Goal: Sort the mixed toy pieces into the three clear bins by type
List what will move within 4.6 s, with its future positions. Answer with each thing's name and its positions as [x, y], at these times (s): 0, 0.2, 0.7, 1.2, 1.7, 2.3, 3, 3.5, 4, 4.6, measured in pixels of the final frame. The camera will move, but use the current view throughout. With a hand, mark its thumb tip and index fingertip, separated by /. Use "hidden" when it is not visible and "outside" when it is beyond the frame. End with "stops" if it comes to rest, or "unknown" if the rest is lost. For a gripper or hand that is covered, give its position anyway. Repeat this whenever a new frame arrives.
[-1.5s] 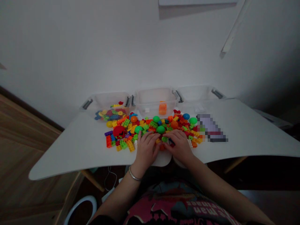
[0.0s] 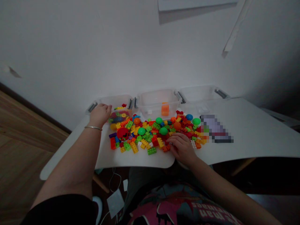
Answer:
small red toy piece: hidden hidden hidden hidden hidden [162, 143] [108, 112] [104, 104] [107, 108] hidden
left hand: [111, 107]/[111, 110] [113, 107]/[112, 112] [127, 117]/[127, 112] [161, 147]/[163, 140] [161, 147]/[164, 140] [161, 145]/[162, 139] [114, 112]/[109, 107] [106, 106]/[107, 105] [108, 109]/[107, 111] [115, 109]/[116, 108]
right hand: [170, 144]/[167, 143] [171, 144]/[167, 143] [173, 141]/[170, 138] [175, 134]/[173, 128] [175, 131]/[172, 130] [166, 143]/[163, 141] [171, 143]/[168, 140] [172, 142]/[168, 137] [177, 137]/[175, 131] [169, 129]/[168, 125]

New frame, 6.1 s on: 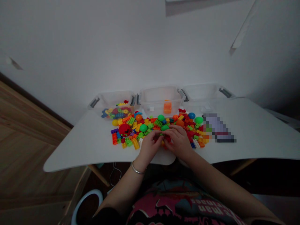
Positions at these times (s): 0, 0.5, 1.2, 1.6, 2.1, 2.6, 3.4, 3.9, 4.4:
green plastic ball: [165, 128] [165, 128] [165, 128] [165, 128] [165, 128] [165, 128] [183, 115] [180, 116] [180, 116]
small green toy piece: [162, 134] [128, 113] [111, 102] hidden hidden hidden hidden hidden hidden
left hand: [162, 137]/[163, 134] [130, 114]/[127, 109] [110, 103]/[112, 101] [112, 105]/[112, 104] [121, 101]/[120, 99] [164, 138]/[166, 128] [162, 137]/[165, 133] [163, 137]/[165, 133] [163, 132]/[163, 125]
right hand: [166, 138]/[162, 133] [173, 136]/[171, 133] [175, 135]/[172, 134] [176, 135]/[173, 134] [176, 134]/[173, 132] [170, 134]/[167, 126] [182, 117]/[183, 111] [166, 129]/[166, 125] [168, 127]/[166, 125]

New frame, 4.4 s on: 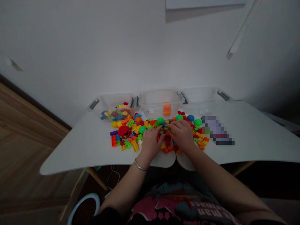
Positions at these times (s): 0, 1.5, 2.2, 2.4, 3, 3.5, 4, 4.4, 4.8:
green plastic ball: [198, 122] [198, 122] [198, 122] [198, 122] [198, 122] [198, 122] [198, 122] [205, 125] [204, 124]
left hand: [163, 134]/[162, 127] [128, 103]/[124, 106] [148, 123]/[148, 117] [165, 140]/[166, 132] [175, 148]/[178, 139] [185, 158]/[187, 149] [183, 154]/[187, 143] [180, 148]/[182, 137] [182, 148]/[184, 139]
right hand: [167, 129]/[166, 127] [174, 138]/[169, 135] [178, 136]/[175, 130] [184, 132]/[181, 127] [185, 133]/[181, 132] [190, 135]/[186, 132] [185, 134]/[182, 132] stops

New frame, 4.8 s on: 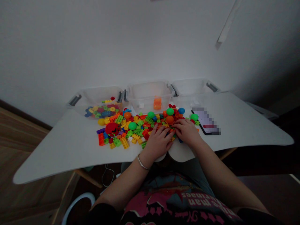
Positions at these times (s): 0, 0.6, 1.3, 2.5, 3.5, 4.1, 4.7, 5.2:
small lime green toy piece: hidden hidden [175, 123] [96, 88] hidden hidden hidden hidden
left hand: [172, 142]/[175, 133] [172, 142]/[175, 133] [173, 142]/[174, 129] [98, 91]/[97, 86] [110, 96]/[107, 91] [156, 133]/[157, 126] [156, 132]/[157, 129] [156, 131]/[158, 126]

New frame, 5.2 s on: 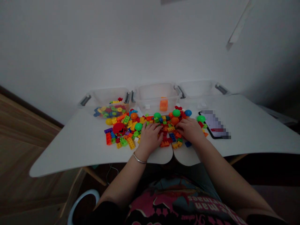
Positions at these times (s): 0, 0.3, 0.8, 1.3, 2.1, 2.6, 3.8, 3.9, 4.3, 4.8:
small dark red toy piece: hidden hidden hidden [182, 125] [173, 126] [144, 107] hidden hidden hidden hidden
left hand: [163, 133]/[164, 127] [162, 132]/[163, 129] [181, 154]/[182, 147] [177, 142]/[178, 138] [175, 129]/[176, 127] [143, 107]/[143, 105] [116, 98]/[117, 99] [117, 97]/[117, 95] [149, 124]/[150, 117] [163, 137]/[163, 128]
right hand: [177, 128]/[177, 128] [176, 129]/[175, 127] [177, 128]/[177, 127] [181, 125]/[181, 124] [175, 130]/[173, 126] [169, 140]/[168, 137] [178, 133]/[174, 130] [184, 127]/[181, 123] [189, 120]/[188, 115] [188, 120]/[186, 116]

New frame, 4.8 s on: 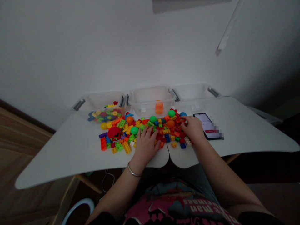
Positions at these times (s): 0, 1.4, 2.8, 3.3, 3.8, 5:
left hand: [159, 141]/[159, 131] [162, 136]/[164, 130] [98, 104]/[98, 109] [104, 104]/[103, 102] [148, 139]/[148, 129] [150, 141]/[151, 133]
right hand: [183, 123]/[181, 118] [163, 137]/[160, 134] [170, 140]/[165, 139] [172, 138]/[167, 136] [178, 123]/[177, 117] [179, 118]/[179, 119]

